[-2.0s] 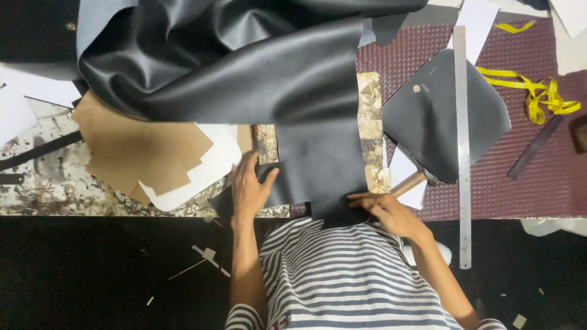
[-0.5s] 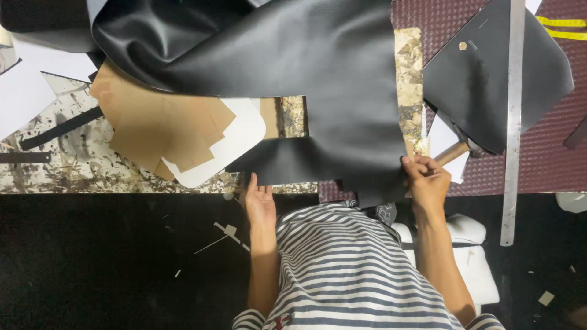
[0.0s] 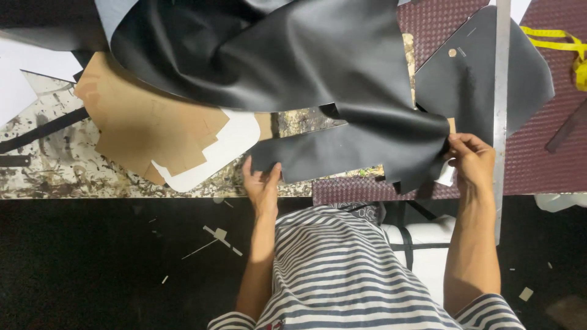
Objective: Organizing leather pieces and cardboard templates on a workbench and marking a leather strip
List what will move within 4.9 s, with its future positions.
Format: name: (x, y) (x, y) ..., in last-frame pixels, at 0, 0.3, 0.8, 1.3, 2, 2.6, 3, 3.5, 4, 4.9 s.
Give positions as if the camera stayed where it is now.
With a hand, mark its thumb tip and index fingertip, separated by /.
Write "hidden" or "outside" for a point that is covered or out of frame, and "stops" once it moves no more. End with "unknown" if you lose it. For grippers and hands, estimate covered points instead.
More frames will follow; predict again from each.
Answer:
large black leather sheet: (298, 64) (297, 61) (300, 57) (300, 41) (336, 34) (339, 52) (339, 52) (338, 46) (334, 41) (338, 39)
tan cardboard strip template: (451, 126) (471, 131) (482, 135) (390, 165) (421, 126) (421, 126) (401, 147) (386, 147) (386, 147) (373, 129)
left hand: (280, 166)/(249, 157) (270, 160)/(254, 155) (303, 106)/(313, 113) (352, 81)/(338, 87) (293, 131)/(267, 117) (290, 144)/(263, 127) (301, 150)/(279, 134) (290, 153)/(272, 139) (286, 159)/(274, 150) (294, 176)/(274, 163)
right hand: (451, 136)/(452, 139) (500, 138)/(500, 143) (524, 149)/(515, 156) (439, 143)/(437, 142) (444, 129)/(453, 125) (462, 118)/(470, 117) (433, 125)/(454, 108) (449, 72)/(454, 72) (441, 63)/(443, 68) (387, 140)/(386, 126)

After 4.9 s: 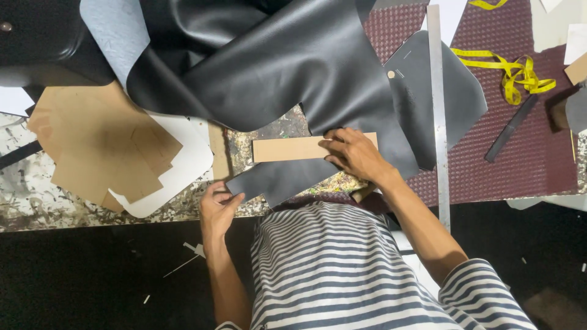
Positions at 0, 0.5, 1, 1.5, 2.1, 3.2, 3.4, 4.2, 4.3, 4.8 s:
tan cardboard strip template: (315, 148) (309, 159) (310, 160) (284, 161) (301, 156) (303, 157) (301, 154) stops
left hand: (241, 196)/(224, 183) (239, 194)/(220, 184) (233, 194)/(218, 186) (228, 190)/(219, 186) (248, 184)/(233, 177) (252, 182)/(234, 175) (251, 183)/(234, 175) (249, 182)/(234, 176) (249, 182)/(234, 176) (280, 188)/(274, 170)
right hand: (325, 158)/(323, 146) (311, 171)/(304, 153) (307, 176)/(306, 155) (275, 154)/(274, 139) (374, 78)/(384, 75) (324, 155)/(352, 124) (320, 151)/(347, 117) (315, 160)/(325, 132) (315, 160)/(325, 133) (312, 163)/(315, 139)

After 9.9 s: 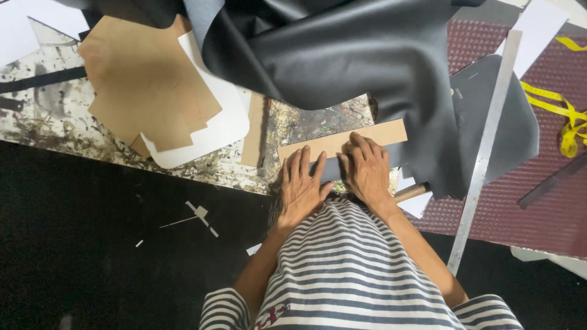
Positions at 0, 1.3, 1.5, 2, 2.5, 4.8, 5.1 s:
tan cardboard strip template: (342, 143) (351, 142) (353, 143) (358, 143) (373, 144) (354, 141) (343, 143)
left hand: (332, 184)/(324, 154) (316, 161)/(334, 153) (321, 152)/(340, 148) (333, 146)/(360, 133) (347, 154)/(378, 139) (337, 151)/(367, 131) (332, 152)/(361, 134)
right hand: (341, 157)/(346, 144) (344, 163)/(341, 143) (369, 160)/(361, 144) (404, 156)/(400, 138) (466, 183)/(489, 170) unknown

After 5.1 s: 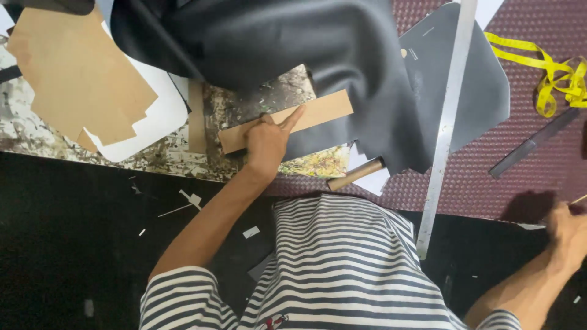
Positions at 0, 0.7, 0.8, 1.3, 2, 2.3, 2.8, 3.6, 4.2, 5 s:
tan cardboard strip template: (286, 121) (284, 122) (281, 122) (273, 124) (288, 123) (284, 125) (297, 121) (293, 122) (297, 121) (299, 121)
thin wooden marking stick: (578, 200) (303, 120) (303, 118) (301, 118) (178, 146) hidden hidden hidden hidden hidden
left hand: (277, 132)/(303, 110) (281, 135)/(301, 112) (272, 139)/(286, 116) (270, 166)/(258, 133) (285, 161)/(276, 145) (280, 161)/(271, 145) (291, 159)/(284, 146) stops
right hand: (559, 204)/(559, 203) (303, 121)/(301, 116) (302, 119)/(301, 115) (300, 123)/(302, 117) (185, 149)/(192, 146) (181, 153)/(197, 148) (182, 150)/(196, 147) (181, 145)/(199, 142) (177, 149)/(196, 146) (189, 139)/(205, 134)

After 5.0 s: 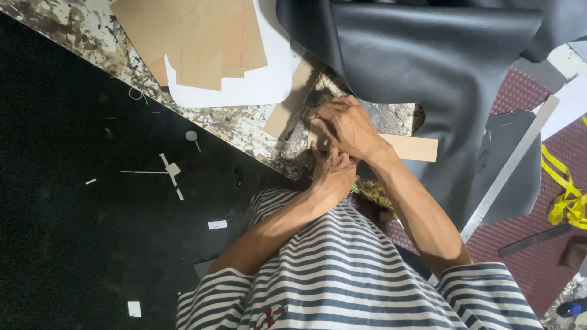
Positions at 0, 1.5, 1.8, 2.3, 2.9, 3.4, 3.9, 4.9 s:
thin wooden marking stick: hidden hidden (407, 154) (414, 157) (452, 151) (449, 165) (455, 157) (453, 160)
left hand: (355, 177)/(355, 159) (348, 167)/(356, 146) (344, 162)/(360, 145) (359, 149)/(355, 151) (382, 149)/(396, 143) (377, 148)/(394, 143) stops
right hand: (311, 123)/(324, 125) (404, 112)/(383, 122) (405, 157)/(400, 163) (412, 160)/(408, 151) (424, 148)/(446, 151) (431, 159)/(438, 161) (434, 149)/(438, 151) (431, 150)/(436, 153)

